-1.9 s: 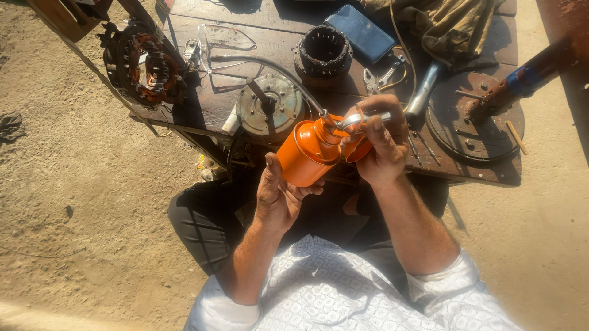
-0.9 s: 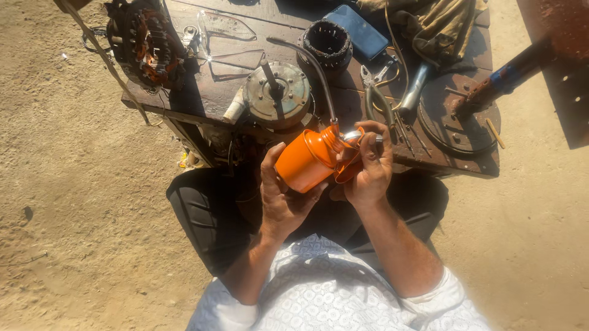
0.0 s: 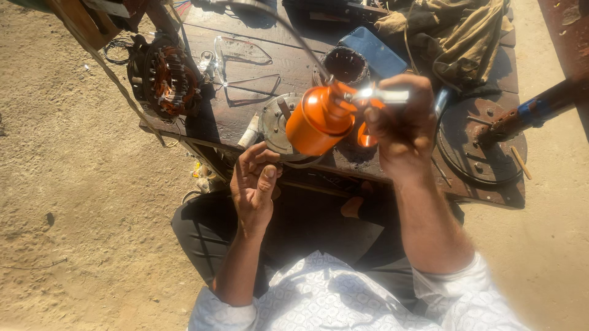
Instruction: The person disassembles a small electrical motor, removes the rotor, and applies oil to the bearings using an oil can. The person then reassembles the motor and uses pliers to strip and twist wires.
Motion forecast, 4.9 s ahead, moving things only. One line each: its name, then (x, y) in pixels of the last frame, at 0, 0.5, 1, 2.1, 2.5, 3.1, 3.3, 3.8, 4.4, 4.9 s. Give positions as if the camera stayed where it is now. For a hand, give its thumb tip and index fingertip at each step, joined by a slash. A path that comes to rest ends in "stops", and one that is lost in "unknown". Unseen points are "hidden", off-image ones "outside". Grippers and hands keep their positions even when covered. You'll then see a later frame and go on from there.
orange oil can: (321, 120) (287, 39) stops
grey electric motor with shaft: (287, 131) (287, 131) (287, 131) (307, 129) (308, 131) (305, 131) (304, 133) (305, 135) (305, 132) (301, 130)
combination pliers: (391, 118) (391, 118) (391, 118) (345, 125) (348, 126) (382, 102) (347, 122) (341, 145) (335, 149) (366, 122)
left hand: (278, 171)/(266, 146) (256, 136)/(243, 121) (248, 137)/(230, 119) (321, 158)/(275, 94) (322, 164)/(279, 96) (321, 164)/(279, 97) (322, 160)/(278, 94) (321, 159)/(273, 96) (319, 164)/(278, 97) (300, 166)/(272, 101)
right hand: (366, 112)/(385, 92) (299, 25)/outside (373, 59)/(380, 38) (358, 165)/(365, 121) (370, 152)/(367, 112) (376, 130)/(389, 94) (387, 137)/(373, 109) (377, 150)/(369, 126) (369, 150)/(356, 127) (388, 148)/(387, 115)

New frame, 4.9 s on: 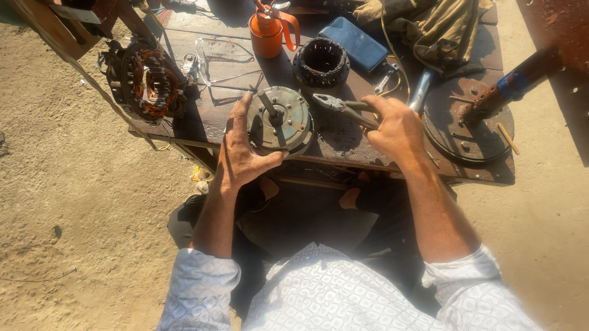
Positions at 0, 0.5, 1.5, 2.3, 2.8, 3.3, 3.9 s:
combination pliers: (347, 109) (327, 106) hidden hidden hidden hidden hidden
left hand: (283, 156)/(249, 94) (294, 155)/(255, 90) (291, 159)/(250, 105) (253, 116)/(239, 95) (298, 163)/(243, 97) (303, 153)/(246, 90) (301, 156)/(245, 92)
right hand: (371, 132)/(366, 99) (367, 114)/(352, 91) (273, 103)/(278, 92) (272, 104)/(277, 92) (260, 104)/(268, 101) (268, 91)/(277, 87) (266, 104)/(274, 98)

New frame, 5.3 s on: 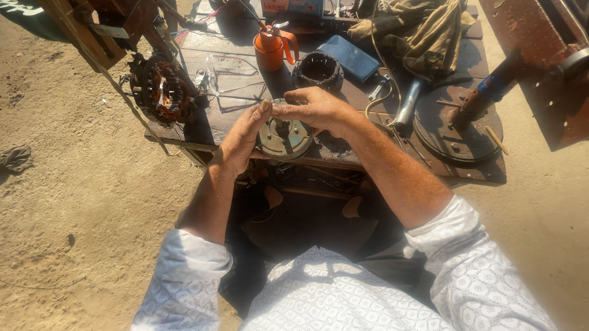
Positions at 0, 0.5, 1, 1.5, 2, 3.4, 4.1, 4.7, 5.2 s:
grey electric motor with shaft: (284, 131) (284, 131) (283, 122) (283, 121) (272, 125) (280, 122) (254, 121) (250, 115) (253, 116)
white cylindrical capacitor with wire: (234, 115) (234, 115) (234, 115) (234, 115) (234, 115) (234, 115) (224, 116) (217, 116) (223, 94)
left hand: (263, 105)/(270, 107) (269, 108)/(269, 107) (285, 147)/(247, 95) (308, 160)/(250, 119) (310, 162)/(248, 115) (283, 152)/(291, 164) (241, 144)/(247, 167) (218, 129)/(212, 122) (226, 105)/(217, 103)
right hand: (275, 111)/(290, 94) (272, 113)/(285, 96) (278, 100)/(290, 87) (265, 73)/(262, 71) (237, 109)/(242, 94) (328, 115)/(336, 78) (322, 111)/(323, 78) (269, 168)/(272, 144) (286, 165)/(291, 154)

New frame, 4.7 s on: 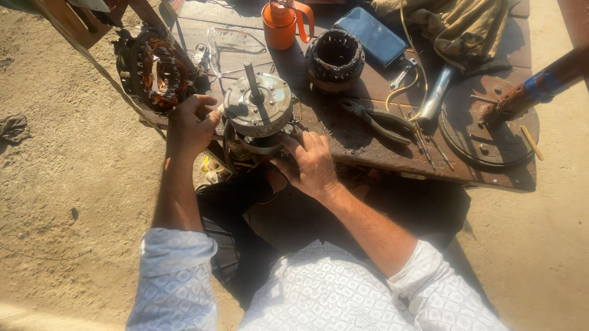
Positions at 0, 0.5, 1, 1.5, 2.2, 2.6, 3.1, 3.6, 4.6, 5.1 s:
grey electric motor with shaft: (258, 110) (261, 111) (266, 117) (266, 117) (266, 117) (252, 137) (261, 102) (249, 93) stops
combination pliers: (375, 118) (375, 118) (375, 118) (367, 118) (327, 178) (305, 172) (305, 158) (289, 157) stops
white cylindrical capacitor with wire: (219, 110) (225, 84) (326, 58) (306, 198) (259, 213) hidden hidden hidden hidden hidden
left hand: (221, 114)/(215, 105) (230, 89)/(221, 84) (315, 58)/(311, 42) (302, 211)/(294, 178) (275, 206)/(269, 214) (255, 180)/(252, 180) (262, 142)/(238, 122) (272, 153)/(264, 139) (269, 154)/(275, 148) (276, 146)/(272, 145)
right hand: (276, 163)/(281, 137) (295, 160)/(301, 148) (313, 155)/(319, 143) (367, 134)/(380, 126) (334, 189)/(322, 184) (315, 182)/(301, 180) (312, 159)/(300, 170) (289, 172)/(287, 176) (298, 158)/(285, 171) (288, 162)/(283, 173)

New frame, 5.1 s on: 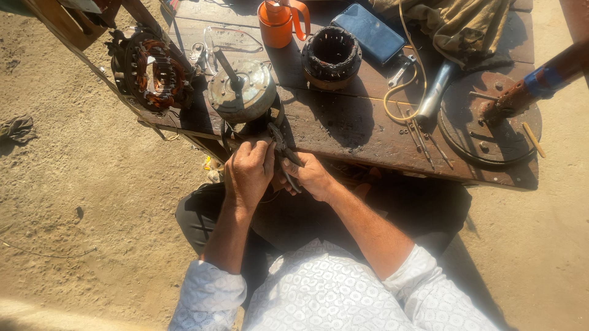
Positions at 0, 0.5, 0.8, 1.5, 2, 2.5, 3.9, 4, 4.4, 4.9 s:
white cylindrical capacitor with wire: hidden hidden (293, 200) (282, 200) (268, 193) hidden hidden hidden hidden hidden
left hand: (273, 144)/(268, 144) (277, 145)/(273, 145) (270, 140)/(275, 151) (270, 142)/(273, 151) (271, 147)/(269, 140) (270, 149)/(268, 154) (267, 152)/(264, 159) (266, 153)/(265, 159) (279, 157)/(274, 151) (271, 159)/(272, 152)
right hand: (285, 160)/(282, 171) (286, 162)/(273, 164) (283, 166)/(272, 168) (284, 163)/(278, 172) (286, 164)/(280, 168) (290, 165)/(289, 174) (288, 171)/(287, 172) (286, 171)/(291, 175) (284, 166)/(297, 177) (295, 174)/(289, 175)

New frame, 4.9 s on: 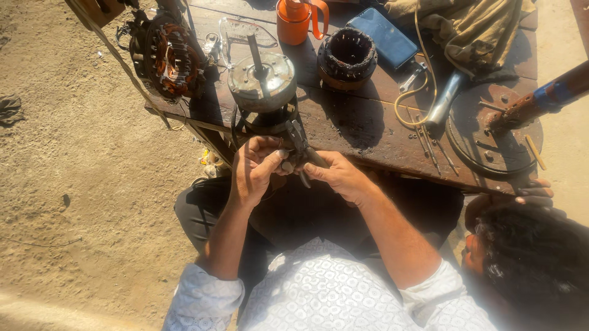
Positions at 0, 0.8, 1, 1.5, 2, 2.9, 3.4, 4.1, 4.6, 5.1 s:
combination pliers: (304, 150) (316, 182) (321, 192) (319, 203) (312, 198) (314, 195) (309, 190) (321, 185) (309, 194) (312, 202)
white cylindrical capacitor with wire: hidden (289, 190) (287, 199) (284, 224) hidden hidden hidden hidden hidden hidden
left hand: (281, 149)/(281, 143) (293, 175)/(290, 173) (294, 182)/(291, 179) (293, 197)/(287, 195) (292, 189)/(293, 186) (305, 195)/(294, 198) (300, 188)/(284, 198) (293, 195)/(291, 188) (294, 193)/(290, 190) (304, 203)/(297, 202)
right hand: (304, 165)/(296, 167) (314, 206)/(320, 199) (318, 218)/(322, 209) (317, 229)/(324, 219) (317, 223)/(309, 216) (315, 227)/(317, 219) (304, 218)/(307, 209) (315, 216)/(313, 195) (308, 222)/(316, 205) (313, 232)/(327, 227)

